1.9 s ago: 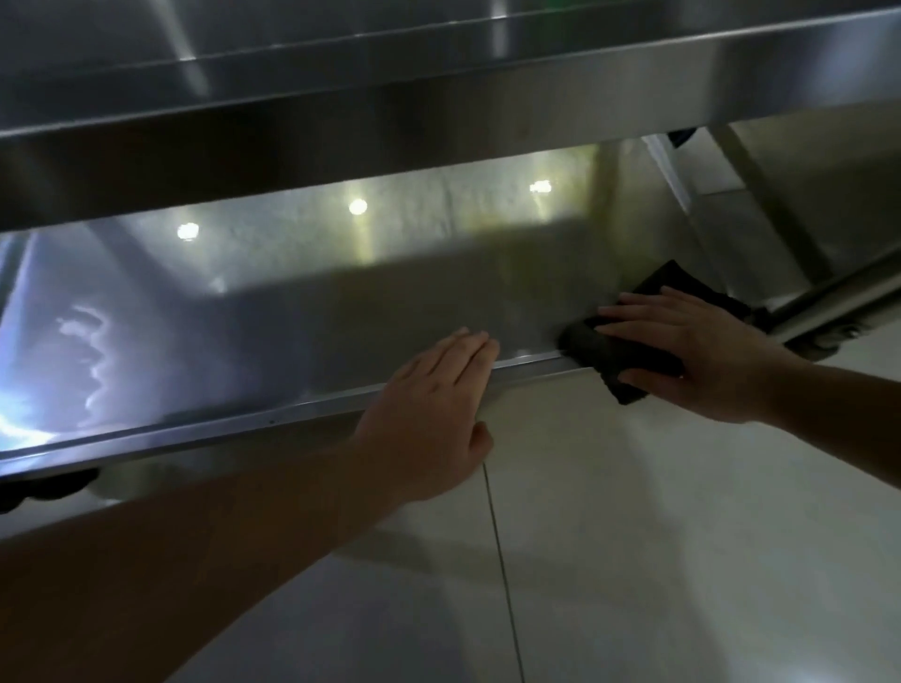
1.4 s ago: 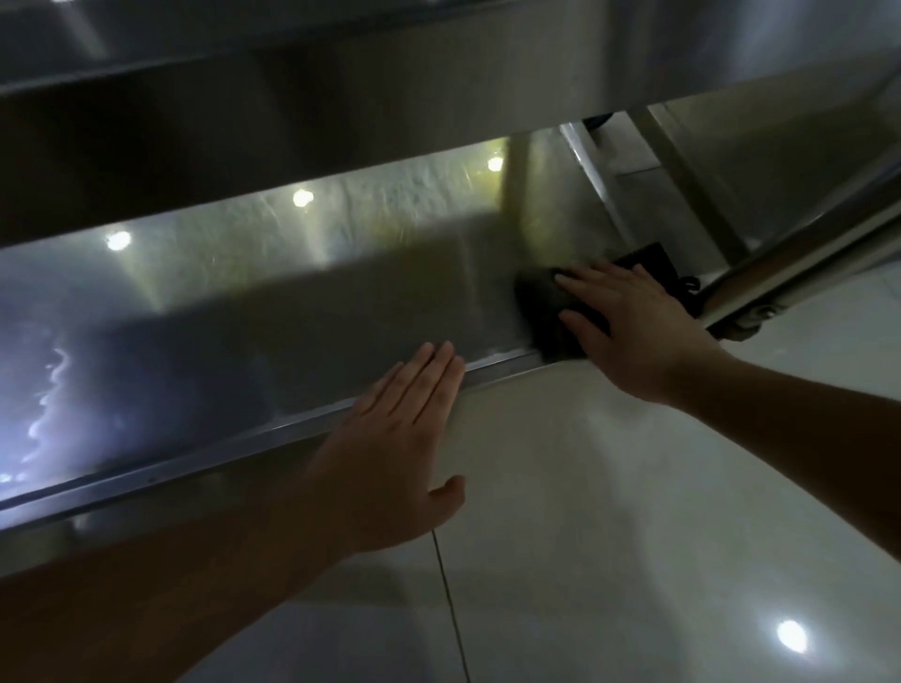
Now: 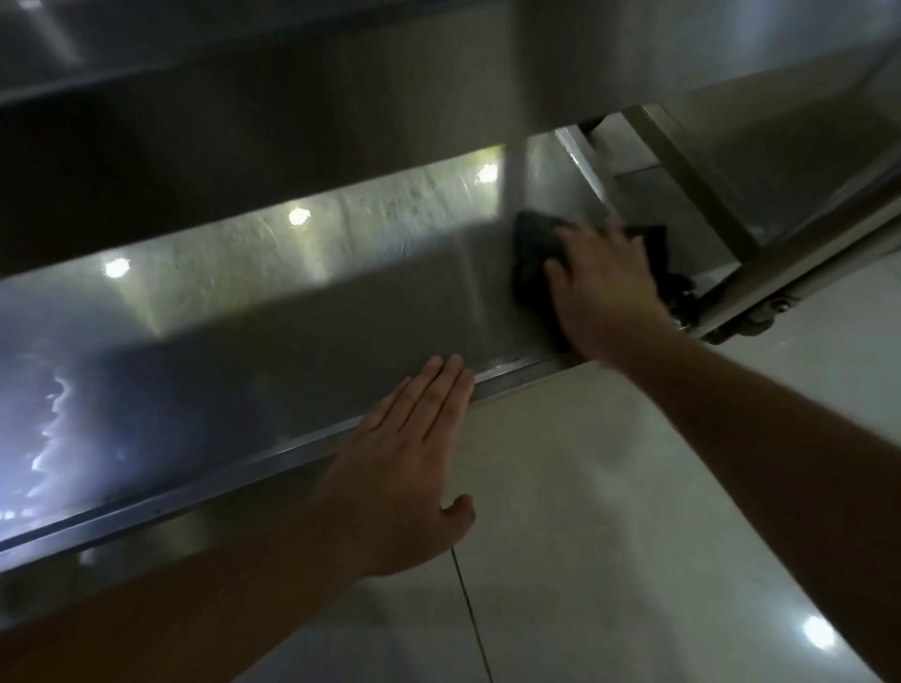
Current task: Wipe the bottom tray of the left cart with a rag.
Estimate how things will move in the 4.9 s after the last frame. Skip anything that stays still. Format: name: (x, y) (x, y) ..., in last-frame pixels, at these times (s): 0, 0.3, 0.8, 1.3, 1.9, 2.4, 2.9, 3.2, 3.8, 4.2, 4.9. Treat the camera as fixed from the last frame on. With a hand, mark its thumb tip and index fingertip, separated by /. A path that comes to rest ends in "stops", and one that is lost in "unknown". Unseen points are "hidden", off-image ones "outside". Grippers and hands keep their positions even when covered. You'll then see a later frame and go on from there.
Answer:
dark cleaning rag: (584, 268) (552, 262) (597, 222) (540, 227) (373, 317) (290, 394) (230, 288) (190, 306) outside (334, 318) (438, 337)
left hand: (480, 486)/(465, 359) (476, 481)/(463, 355) (466, 488)/(462, 363) (431, 491)/(439, 376) (50, 475)/(32, 422) (28, 485)/outside (26, 486)/outside (12, 488)/outside outside outside (83, 478)/(64, 420)
right hand: (552, 262)/(562, 233) (516, 256)/(530, 228) (557, 210)/(574, 193) (496, 222)/(508, 202) (340, 324)/(348, 292) (271, 429)/(260, 380) (181, 296)/(219, 280) (141, 329)/(168, 303) outside (280, 314)/(328, 277) (412, 356)/(417, 307)

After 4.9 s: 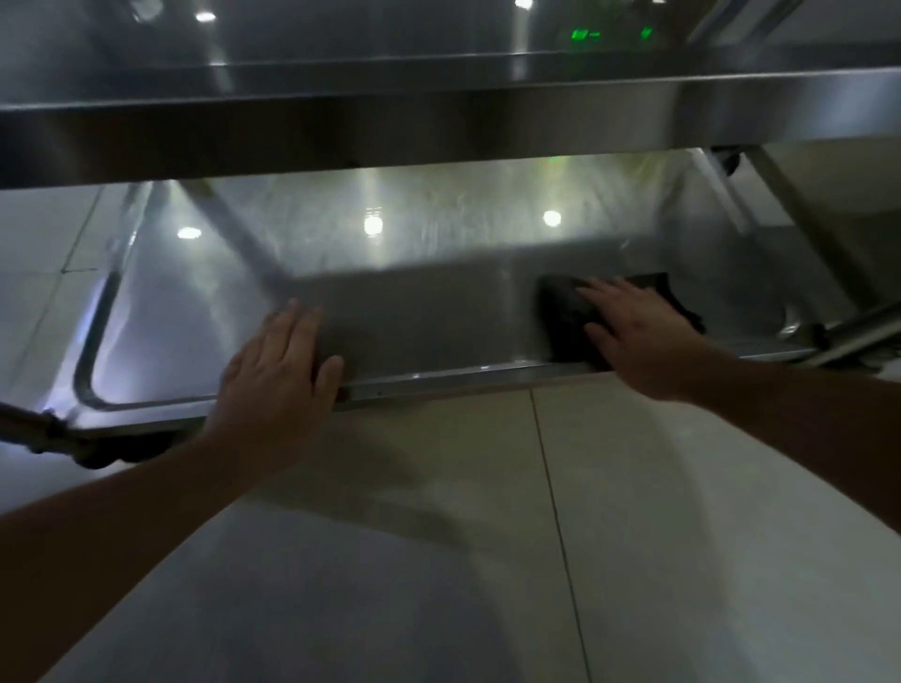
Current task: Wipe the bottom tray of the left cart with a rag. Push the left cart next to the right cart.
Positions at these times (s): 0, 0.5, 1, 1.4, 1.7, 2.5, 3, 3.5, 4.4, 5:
dark cleaning rag: (605, 317) (564, 322) (556, 405) outside hidden hidden hidden hidden hidden hidden
left hand: (332, 357)/(314, 314) (458, 376)/(432, 327) (466, 390)/(443, 342) outside/(368, 556) unknown
right hand: (588, 325)/(583, 292) (523, 353)/(531, 294) (571, 417)/(512, 388) outside/(690, 656) unknown

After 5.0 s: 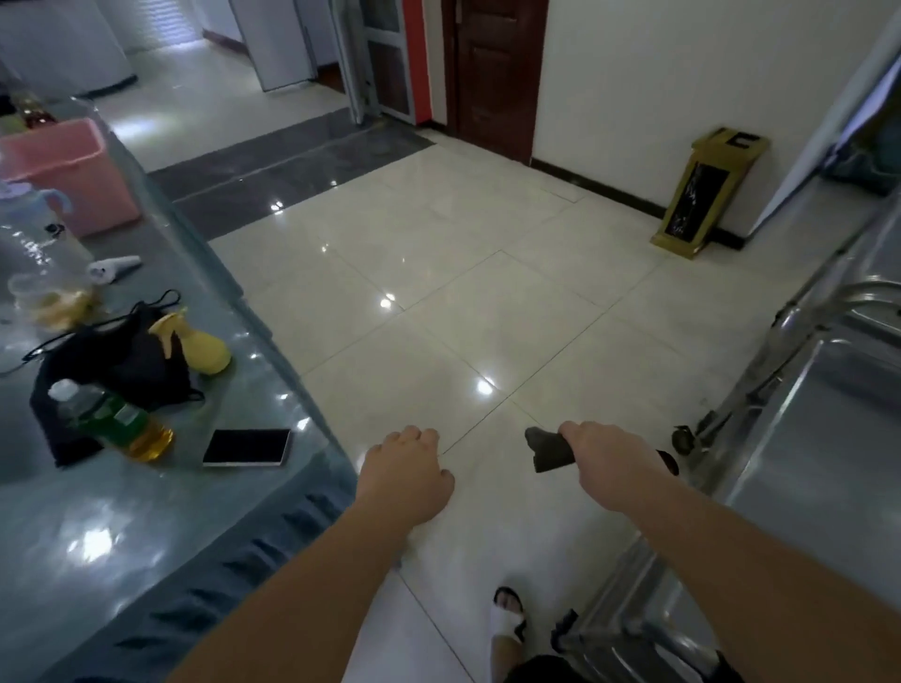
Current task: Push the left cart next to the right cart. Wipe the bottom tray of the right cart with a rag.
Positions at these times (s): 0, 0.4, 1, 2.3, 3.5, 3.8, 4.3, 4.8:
dark cleaning rag: (555, 449) (588, 312) (680, 281) (720, 352) (673, 478) (689, 485) (711, 460) (723, 462)
left hand: (443, 465)/(432, 442) (513, 312)/(506, 295) (627, 250)/(631, 244) (744, 306)/(754, 319) (687, 452)/(691, 454) (696, 460)/(704, 463) (686, 431)/(689, 435) (726, 432)/(727, 431)
right hand: (590, 461)/(574, 446) (616, 323)/(603, 313) (686, 294)/(685, 288) (701, 350)/(710, 350) (665, 481)/(675, 483) (678, 486)/(695, 490) (698, 466)/(722, 465) (715, 445)/(737, 453)

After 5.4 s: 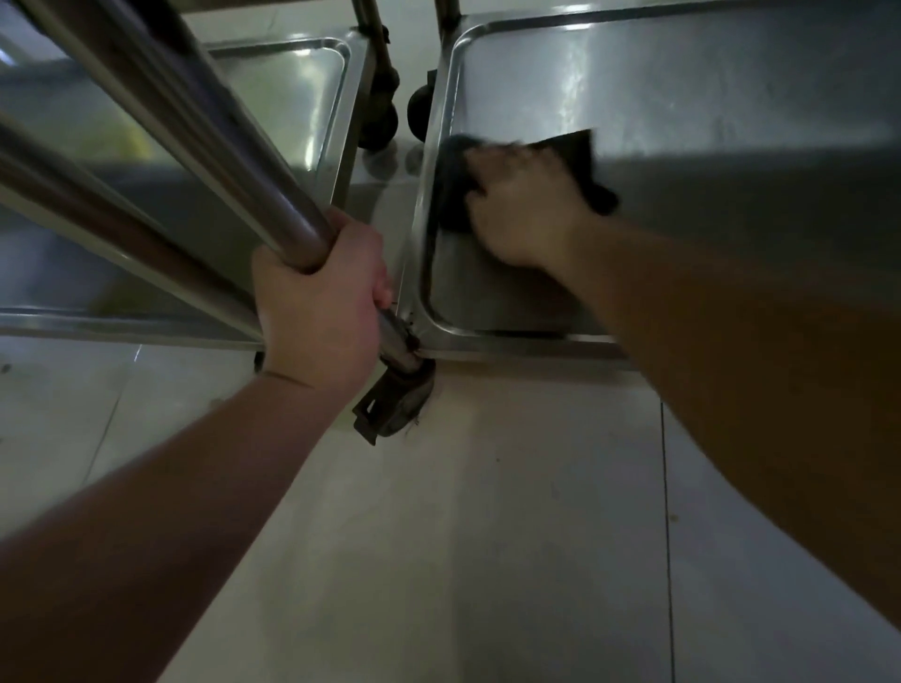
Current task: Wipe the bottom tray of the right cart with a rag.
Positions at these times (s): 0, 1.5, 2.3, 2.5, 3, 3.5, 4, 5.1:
dark cleaning rag: (514, 180) (484, 274) (794, 333) outside outside outside outside outside
left hand: (367, 241)/(362, 271) (373, 236)/(375, 271) (527, 432)/(498, 424) (660, 426)/(668, 406) outside outside outside outside
right hand: (470, 194)/(472, 148) (434, 308)/(413, 253) (754, 366)/(713, 306) (878, 374)/(833, 306) outside outside outside outside

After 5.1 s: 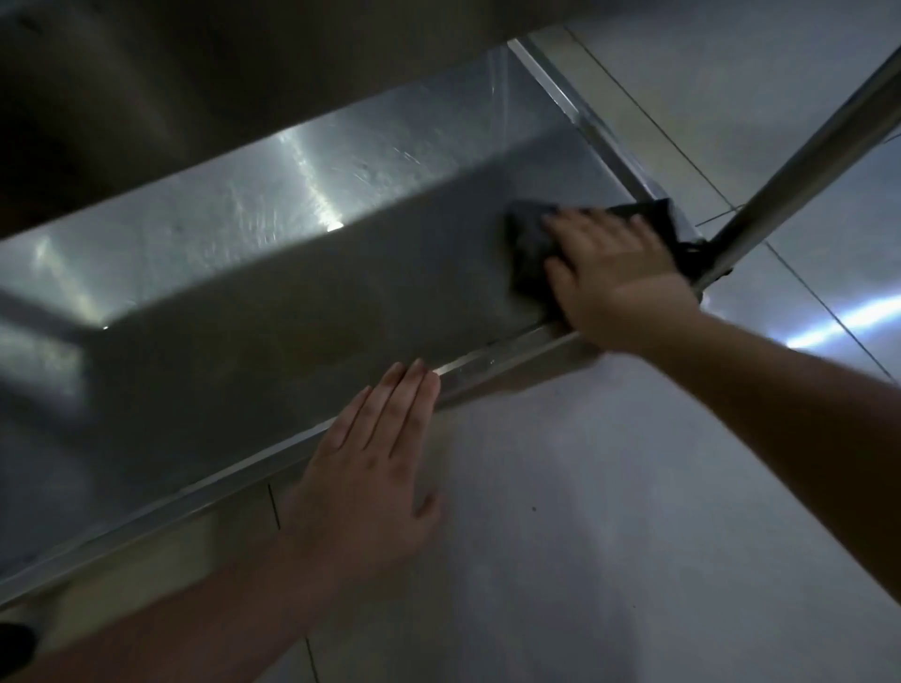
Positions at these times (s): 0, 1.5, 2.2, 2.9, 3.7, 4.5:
dark cleaning rag: (591, 253) (420, 297) (369, 215) (207, 257) (21, 362) (136, 518)
left hand: (433, 493)/(421, 377) (231, 533)/(222, 441) (4, 522)/outside outside outside outside
right hand: (549, 257)/(549, 211) (363, 295)/(381, 247) (314, 221)/(344, 199) (145, 279)/(179, 249) outside (167, 528)/(60, 510)

